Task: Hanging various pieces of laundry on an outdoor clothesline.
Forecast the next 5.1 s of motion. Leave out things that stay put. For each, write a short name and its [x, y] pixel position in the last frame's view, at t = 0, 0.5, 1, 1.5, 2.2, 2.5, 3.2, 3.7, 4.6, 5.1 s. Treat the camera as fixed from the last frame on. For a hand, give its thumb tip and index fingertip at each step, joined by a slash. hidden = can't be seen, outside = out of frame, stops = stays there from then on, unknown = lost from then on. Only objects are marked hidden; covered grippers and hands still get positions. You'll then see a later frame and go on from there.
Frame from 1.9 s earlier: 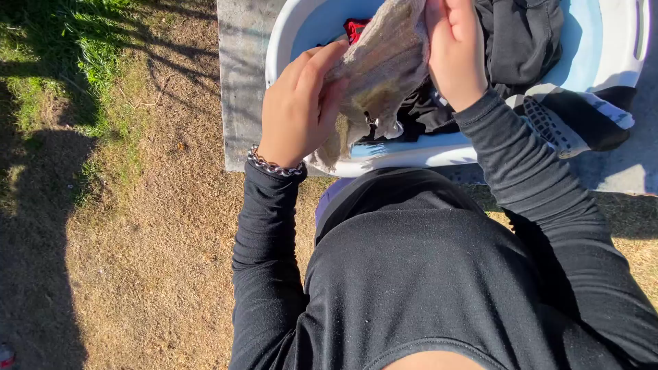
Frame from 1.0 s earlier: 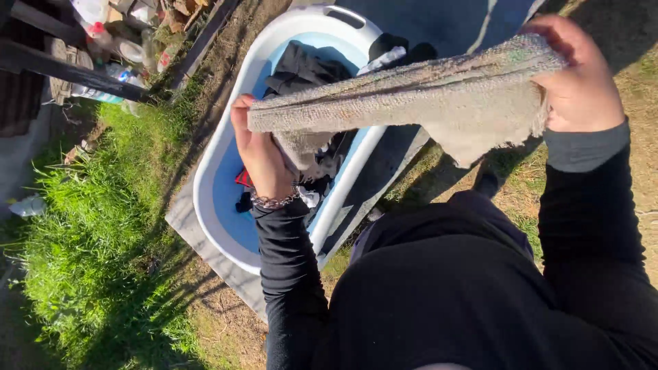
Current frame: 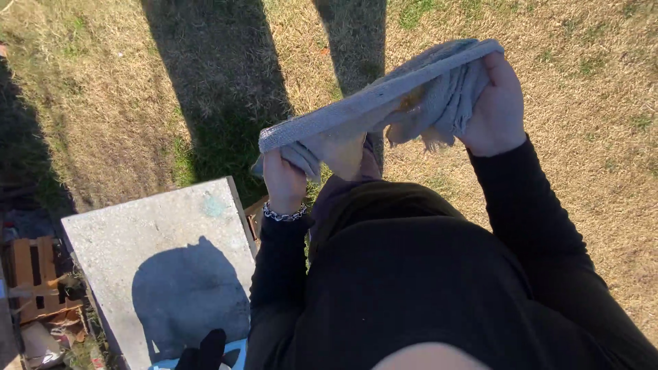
frayed beige cloth: [380, 105] outside outside outside outside outside outside outside hidden hidden
left hand: [277, 151]/[292, 152] outside outside outside outside outside unknown
right hand: [492, 45]/[451, 48] outside outside outside outside outside outside unknown

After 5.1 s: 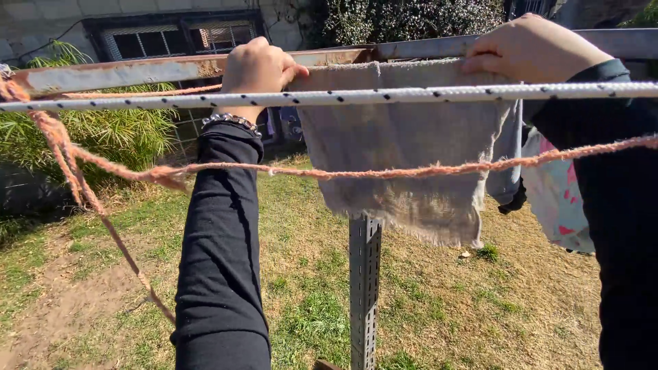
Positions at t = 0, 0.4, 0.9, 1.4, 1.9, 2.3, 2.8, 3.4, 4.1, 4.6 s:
frayed beige cloth: [401, 144] [396, 125] [407, 157] [407, 157] hidden hidden hidden hidden hidden hidden
left hand: [308, 75]/[296, 75] [280, 58]/[271, 59] [363, 243]/[364, 228] outside unknown
right hand: [472, 67]/[468, 63] [494, 75]/[496, 45] [483, 354]/[467, 329] outside unknown

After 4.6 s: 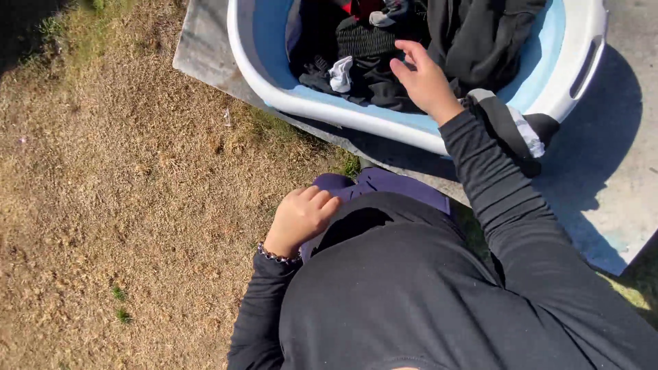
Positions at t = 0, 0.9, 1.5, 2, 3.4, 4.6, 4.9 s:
dark gray sock with red markings: [389, 14] [350, 65] [354, 98] [473, 127] [468, 141] stops
small white sock: [340, 74] [340, 74] [340, 74] hidden [337, 50] [375, 51] [358, 47]
left hand: [331, 210]/[336, 204] [310, 54]/[319, 0] [315, 101]/[321, 94] [423, 67]/[429, 60] [316, 53]/[327, 44] [349, 62]/[353, 36] [352, 46]/[349, 53]
right hand: [394, 63]/[399, 43] [354, 88]/[362, 73] [417, 99]/[431, 103] unknown

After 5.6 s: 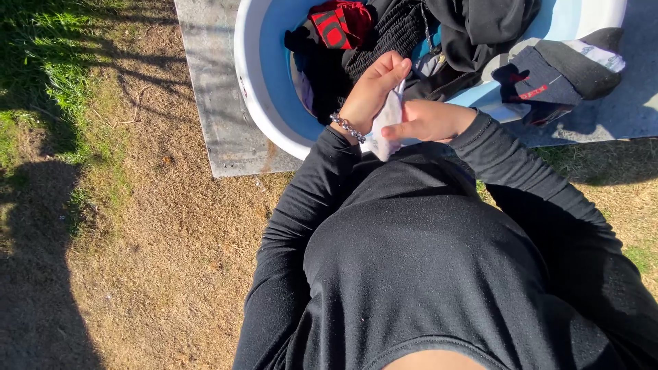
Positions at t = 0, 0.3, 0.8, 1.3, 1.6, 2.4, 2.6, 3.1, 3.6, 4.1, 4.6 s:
small white sock: [387, 123] [399, 76] [400, 92] [434, 119] [453, 113] [507, 102] [532, 81] stops
red underwear with black lettering: [341, 25] [341, 25] [341, 25] [341, 25] [341, 25] [341, 25] [341, 25] [341, 25] [323, 39] [447, 107] [492, 138]
left hand: [399, 61]/[396, 73] [356, 64]/[386, 63] [353, 63]/[366, 70] [410, 130]/[397, 130] [449, 111]/[445, 93] [486, 75]/[479, 64] [446, 84]/[433, 61] [347, 97]/[341, 93] [320, 102]/[301, 82] [406, 116]/[427, 92] [434, 173]/[441, 153]
right hand: [387, 127]/[371, 130] [451, 79]/[378, 70] [439, 79]/[430, 81] [464, 77]/[447, 87] [471, 88]/[458, 86] [500, 125]/[512, 112] [524, 110]/[544, 98] [395, 91]/[398, 67] [344, 25]/[339, 19] [459, 24]/[467, 4] [543, 137]/[545, 133]

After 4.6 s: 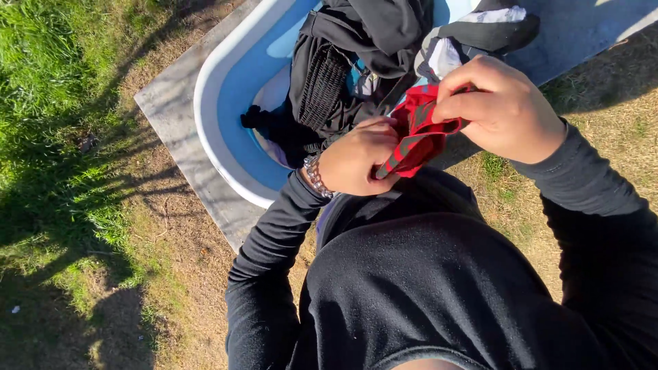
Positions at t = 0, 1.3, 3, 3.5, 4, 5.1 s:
red underwear with black lettering: [419, 132] outside outside outside hidden outside
left hand: [390, 180]/[385, 162] outside outside unknown
right hand: [451, 117]/[445, 115] outside outside unknown

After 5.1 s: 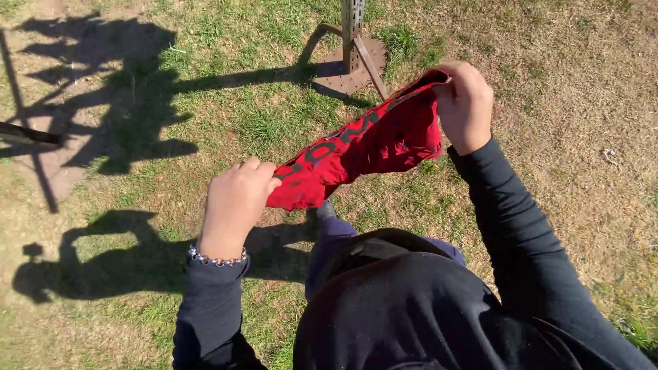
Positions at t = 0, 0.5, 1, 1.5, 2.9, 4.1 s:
red underwear with black lettering: [355, 149] [283, 51] [308, 15] outside outside outside
left hand: [279, 183]/[265, 178] [297, 71]/[289, 5] outside outside outside outside
right hand: [432, 89]/[432, 70] [300, 54]/[313, 28] [393, 3]/outside outside unknown

